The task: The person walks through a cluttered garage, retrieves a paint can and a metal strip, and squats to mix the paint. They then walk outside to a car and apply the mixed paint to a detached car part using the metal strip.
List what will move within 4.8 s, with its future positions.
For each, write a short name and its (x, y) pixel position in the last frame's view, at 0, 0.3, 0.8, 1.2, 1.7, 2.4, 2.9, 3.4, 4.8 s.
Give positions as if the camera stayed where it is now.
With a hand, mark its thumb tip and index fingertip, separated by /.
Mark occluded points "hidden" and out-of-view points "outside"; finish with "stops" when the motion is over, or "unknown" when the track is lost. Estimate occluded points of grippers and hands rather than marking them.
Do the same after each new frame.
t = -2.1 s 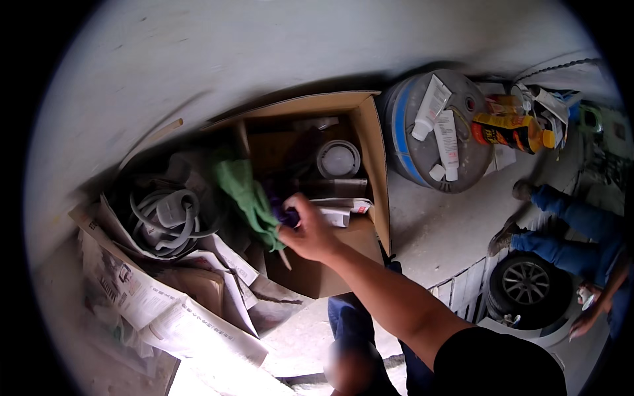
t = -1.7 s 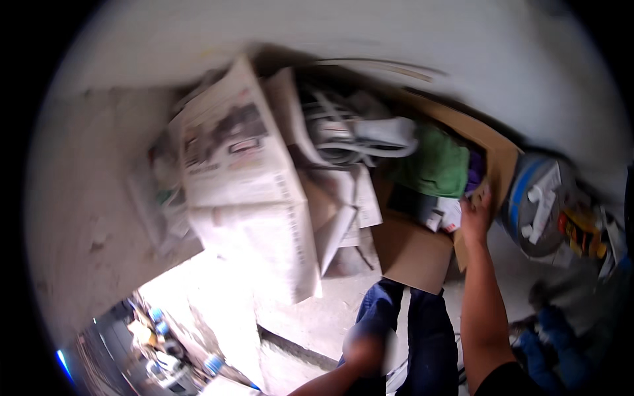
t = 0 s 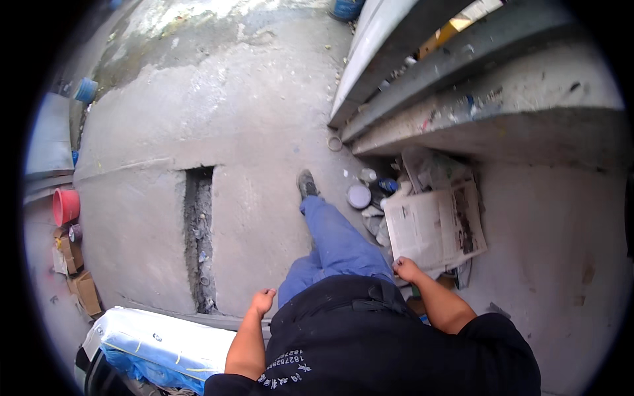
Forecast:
left hand: (275, 289)/(272, 291) (244, 243)/(247, 243) (217, 247)/(216, 243) (168, 209)/(171, 208) (166, 169)/(172, 173) (197, 175)/(212, 171) (162, 190)/(174, 183) (119, 188)/(128, 182) (79, 266)/(83, 266)
right hand: (393, 265)/(393, 266) (362, 196)/(361, 198) (314, 137)/(316, 139) (280, 117)/(284, 119) (266, 74)/(269, 77) (226, 48)/(227, 51) (159, 70)/(161, 72) (116, 103)/(121, 103) (76, 181)/(78, 180)

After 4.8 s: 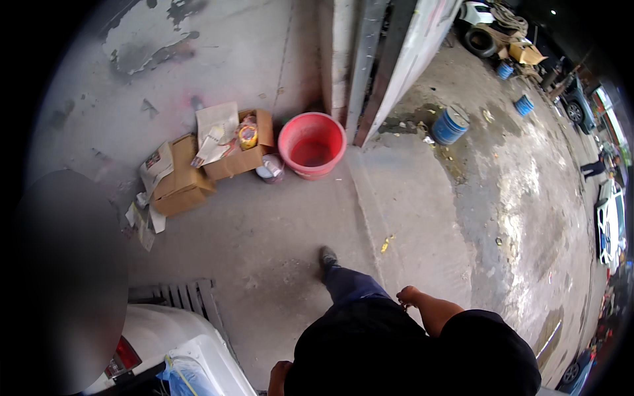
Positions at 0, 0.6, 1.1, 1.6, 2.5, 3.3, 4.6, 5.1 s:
left hand: (287, 363)/(289, 365) (248, 343)/(247, 340) (183, 285)/(188, 288) (171, 254)/(174, 259) (179, 286)/(181, 286) (126, 289)/(129, 288) (86, 289)/(86, 290) (80, 288)/(81, 287)
right hand: (396, 297)/(396, 301) (315, 213)/(316, 213) (296, 229)/(297, 228) (248, 170)/(252, 173) (205, 180)/(207, 182) (130, 213)/(134, 209) (85, 235)/(87, 235) (75, 239)/(77, 239)

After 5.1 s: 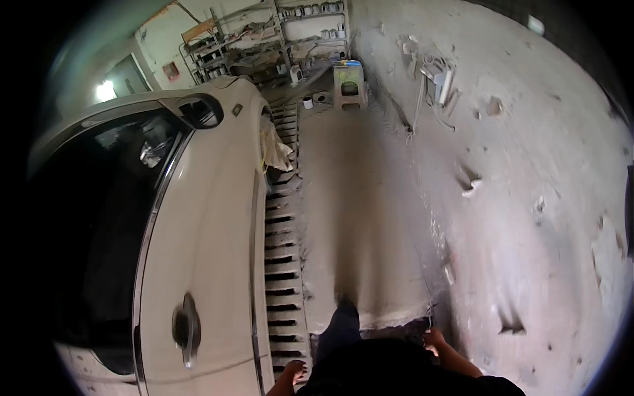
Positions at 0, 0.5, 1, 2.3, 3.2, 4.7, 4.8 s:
left hand: (296, 365)/(300, 366) (274, 242)/(272, 244) (287, 217)/(285, 215) (269, 111)/(269, 114) (253, 84)/(252, 88) (255, 76)/(254, 80) (255, 75)/(254, 79)
right hand: (415, 336)/(413, 334) (402, 262)/(401, 263) (386, 160)/(385, 160) (329, 91)/(329, 91) (297, 80)/(298, 82) (282, 83)/(283, 84) (283, 83)/(284, 84)

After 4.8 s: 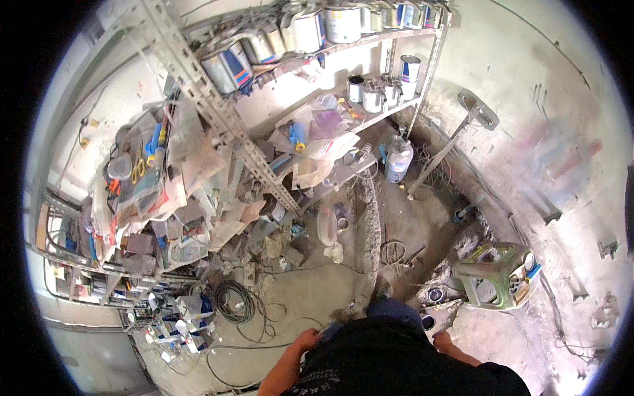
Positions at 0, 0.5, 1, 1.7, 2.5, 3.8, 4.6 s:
left hand: (323, 335)/(319, 333) (312, 306)/(308, 306) (282, 291)/(284, 288) (291, 281)/(291, 281) (285, 274)/(285, 274) (314, 287)/(310, 288) (344, 286)/(343, 282)
right hand: (431, 338)/(433, 337) (437, 285)/(437, 287) (416, 335)/(419, 330) (410, 314)/(412, 316) (410, 259)/(412, 260) (403, 319)/(405, 317) (406, 350)/(405, 348)

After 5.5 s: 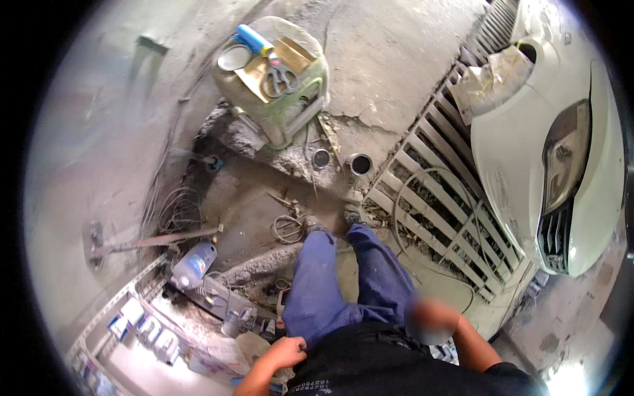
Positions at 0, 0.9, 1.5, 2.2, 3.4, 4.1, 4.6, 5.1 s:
open metal can of dark paint: (359, 166) (359, 165) (358, 162) (372, 155) (392, 175) (382, 175) (371, 168) (366, 169)
clear cup of blue paint with metal mixing strip: (212, 163) (212, 163) (212, 163) (212, 163) (212, 163) (215, 162) (243, 177) (305, 182)
left hand: (305, 354)/(303, 348) (268, 202)/(266, 199) (256, 208)/(255, 204) (268, 195)/(265, 192) (212, 169)/(215, 171) (217, 166)/(218, 166) (236, 189)/(237, 186) (289, 190)/(288, 186)
right hand: (419, 318)/(413, 312) (355, 180)/(370, 159) (352, 174)/(367, 157) (365, 166)/(385, 150) (396, 185)/(432, 170) (385, 188)/(424, 168) (364, 185)/(394, 161) (362, 185)/(381, 160)

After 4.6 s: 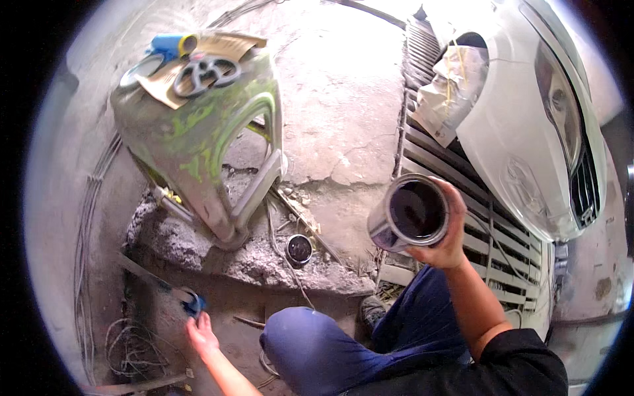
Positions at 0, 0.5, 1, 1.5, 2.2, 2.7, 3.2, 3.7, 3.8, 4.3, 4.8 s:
open metal can of dark paint: (410, 212) (403, 214) (426, 209) (417, 211) (418, 204) (417, 201) (401, 212) (378, 221) (372, 224) (350, 228) (358, 228)
clear cup of blue paint with metal mixing strip: (190, 302) (289, 287) (361, 239) (358, 239) (357, 235) (346, 234) (333, 245) (334, 251) (333, 253) (329, 257) (341, 245)
left hand: (187, 320)/(189, 316) (264, 310)/(259, 303) (342, 260)/(340, 251) (344, 262)/(340, 250) (346, 257)/(347, 256) (332, 255)/(332, 251) (316, 267)/(313, 254) (312, 276)/(307, 271) (309, 279)/(304, 274) (305, 288)/(303, 284) (318, 274)/(316, 268)
right hand: (404, 251)/(441, 182) (398, 253)/(428, 183) (422, 245)/(445, 183) (418, 246)/(433, 189) (419, 240)/(436, 179) (413, 239)/(442, 165) (397, 236)/(416, 188) (375, 243)/(388, 206) (368, 245)/(380, 209) (349, 247)/(358, 216) (369, 241)/(372, 215)

